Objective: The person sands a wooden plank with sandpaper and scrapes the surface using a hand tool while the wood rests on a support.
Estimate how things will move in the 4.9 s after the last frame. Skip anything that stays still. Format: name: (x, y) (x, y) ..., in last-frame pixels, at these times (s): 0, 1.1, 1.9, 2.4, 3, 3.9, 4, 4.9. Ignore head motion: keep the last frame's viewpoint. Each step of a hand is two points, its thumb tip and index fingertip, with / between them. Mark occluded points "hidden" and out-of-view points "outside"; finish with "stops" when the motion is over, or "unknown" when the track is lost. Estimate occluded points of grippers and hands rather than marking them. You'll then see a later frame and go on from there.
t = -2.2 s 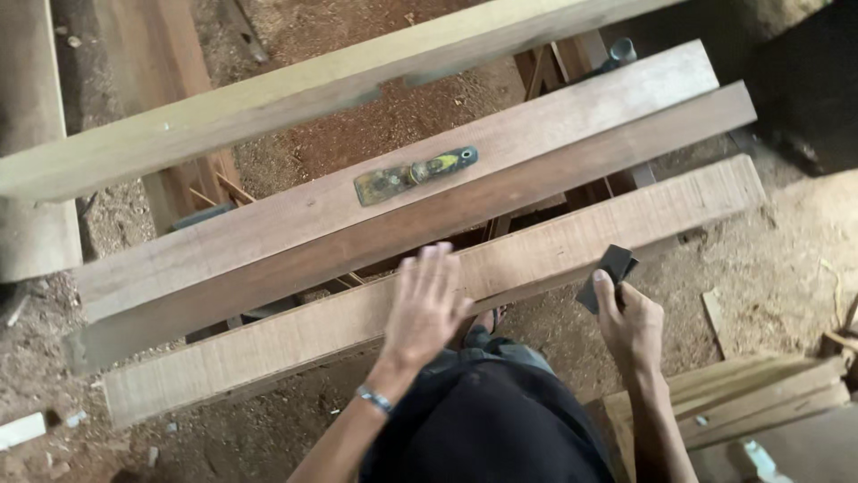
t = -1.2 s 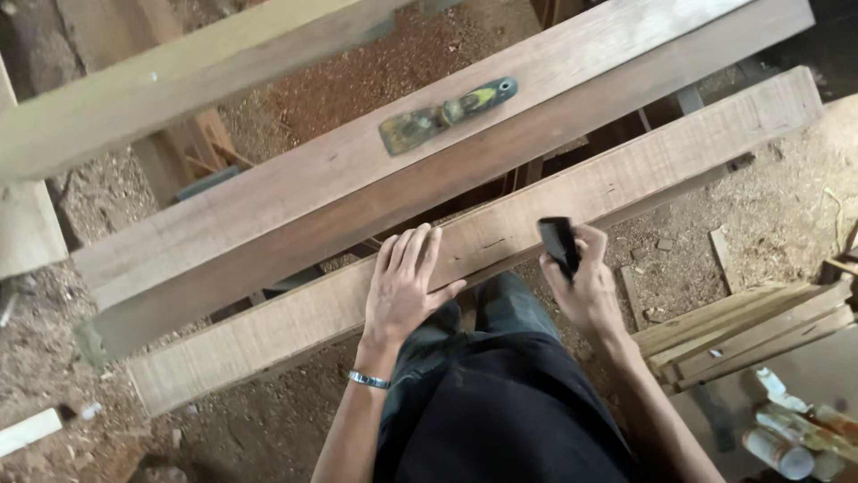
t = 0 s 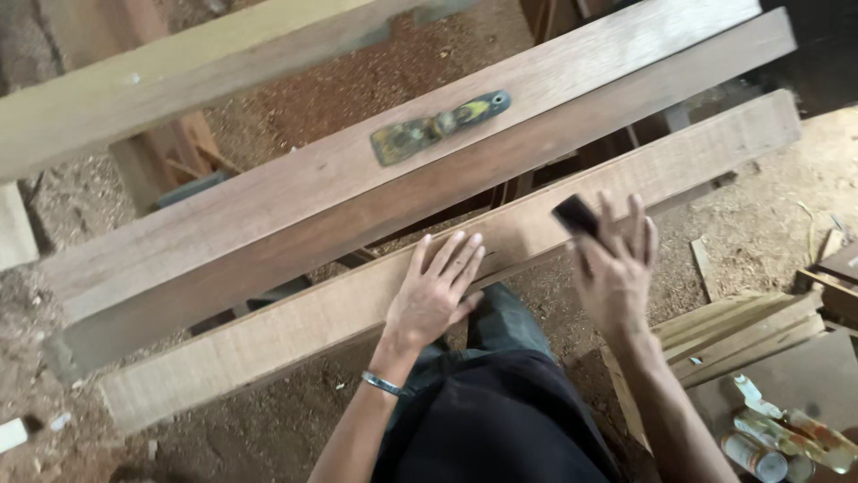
dark folded sandpaper: (578, 219) (522, 262) (581, 226) (578, 227) (498, 259) (497, 259) (493, 257) (505, 256)
left hand: (484, 296)/(483, 248) (477, 300)/(483, 235) (500, 284)/(478, 231) (495, 286)/(481, 232) (460, 275)/(474, 231) (468, 279)/(481, 235) (474, 280)/(482, 235) (511, 296)/(469, 234)
right hand: (573, 242)/(568, 226) (525, 294)/(505, 256) (589, 245)/(577, 216) (593, 249)/(586, 225) (478, 296)/(480, 249) (482, 294)/(481, 251) (487, 286)/(486, 251) (491, 268)/(501, 246)

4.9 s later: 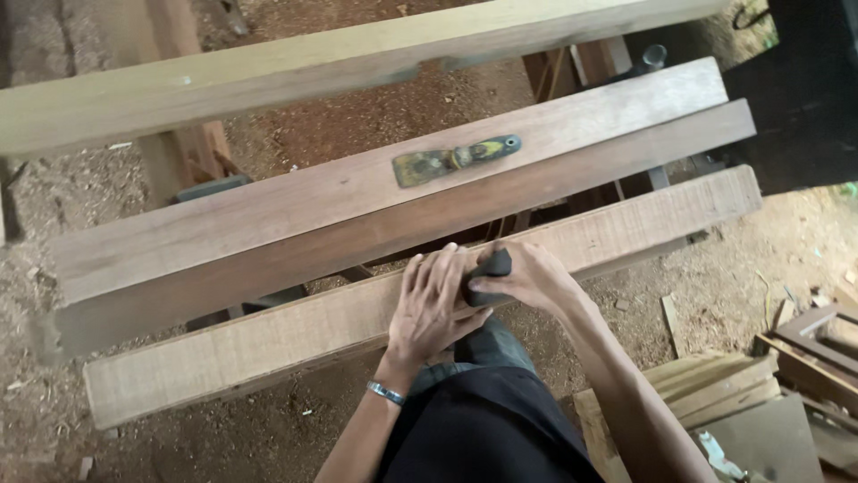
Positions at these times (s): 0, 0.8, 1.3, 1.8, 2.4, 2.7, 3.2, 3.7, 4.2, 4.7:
dark folded sandpaper: (488, 276) (496, 276) (486, 273) (553, 254) (623, 236) (498, 272) (631, 228) (723, 223) (597, 288) (476, 285)
left hand: (492, 314)/(459, 251) (486, 308)/(459, 248) (490, 315)/(458, 249) (493, 323)/(464, 250) (493, 321)/(461, 251) (493, 318)/(459, 249) (491, 319)/(458, 250) (489, 317)/(453, 249) (503, 318)/(483, 271) (482, 299)/(476, 286)
right hand: (475, 287)/(484, 268) (485, 284)/(500, 263) (480, 268)/(481, 252) (552, 236)/(543, 231) (614, 235)/(622, 224) (515, 267)/(511, 250) (616, 220)/(612, 223) (714, 231)/(713, 234) (594, 286)/(588, 271) (592, 274)/(576, 275)

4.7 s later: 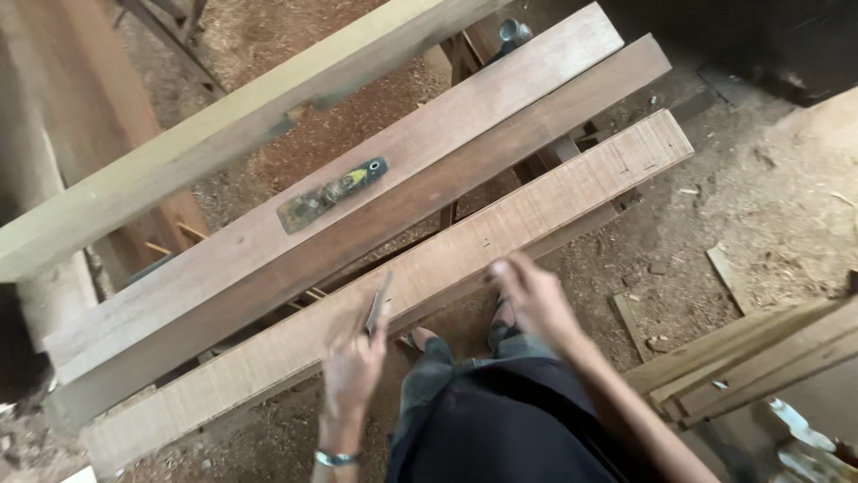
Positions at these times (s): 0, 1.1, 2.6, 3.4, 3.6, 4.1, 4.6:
dark folded sandpaper: (379, 303) (430, 268) (432, 258) (479, 239) (451, 256) (436, 250) (442, 249)
left hand: (386, 316)/(381, 303) (464, 279)/(436, 254) (432, 282)/(449, 257) (477, 268)/(491, 243) (453, 282)/(469, 254) (448, 272)/(454, 253) (454, 272)/(460, 252)
right hand: (500, 267)/(497, 267) (652, 113)/(649, 132) (637, 122)/(640, 131) (626, 128)/(628, 138) (625, 130)/(628, 138) (622, 130)/(625, 142) (623, 127)/(622, 144)

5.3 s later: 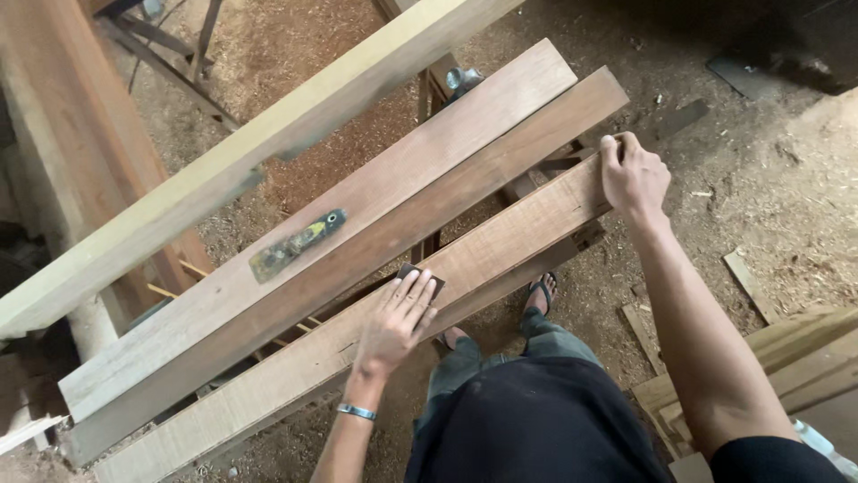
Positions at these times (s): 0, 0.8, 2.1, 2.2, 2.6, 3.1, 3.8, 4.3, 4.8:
dark folded sandpaper: (420, 283) (416, 297) (417, 317) (450, 295) (427, 305) (431, 310) (477, 280) (463, 284) (435, 290)
left hand: (435, 311)/(430, 281) (424, 317)/(436, 300) (418, 338)/(443, 321) (439, 323)/(465, 305) (428, 327)/(454, 307) (423, 334)/(450, 309) (474, 295)/(500, 276) (458, 302)/(482, 278) (442, 313)/(457, 290)

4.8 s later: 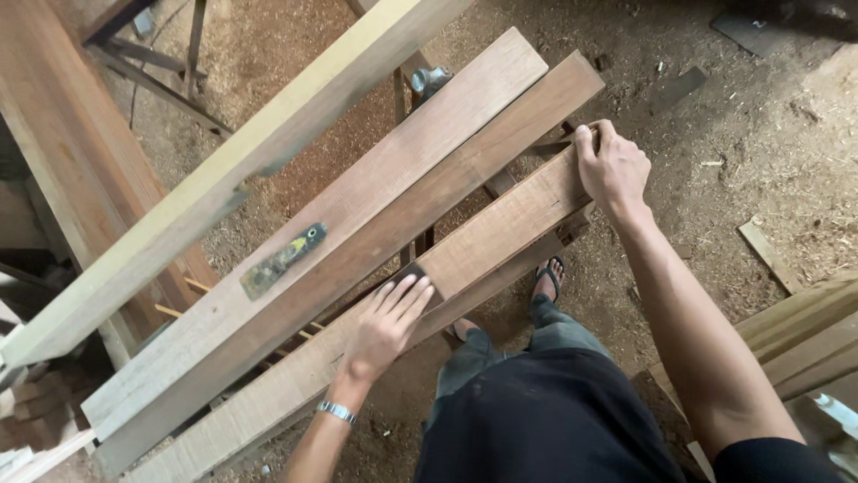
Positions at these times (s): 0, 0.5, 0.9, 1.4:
dark folded sandpaper: (414, 287) (429, 278) (471, 220) (463, 230)
left hand: (423, 310)/(436, 286) (440, 301)/(442, 274) (486, 252)/(479, 224) (485, 251)/(472, 226)

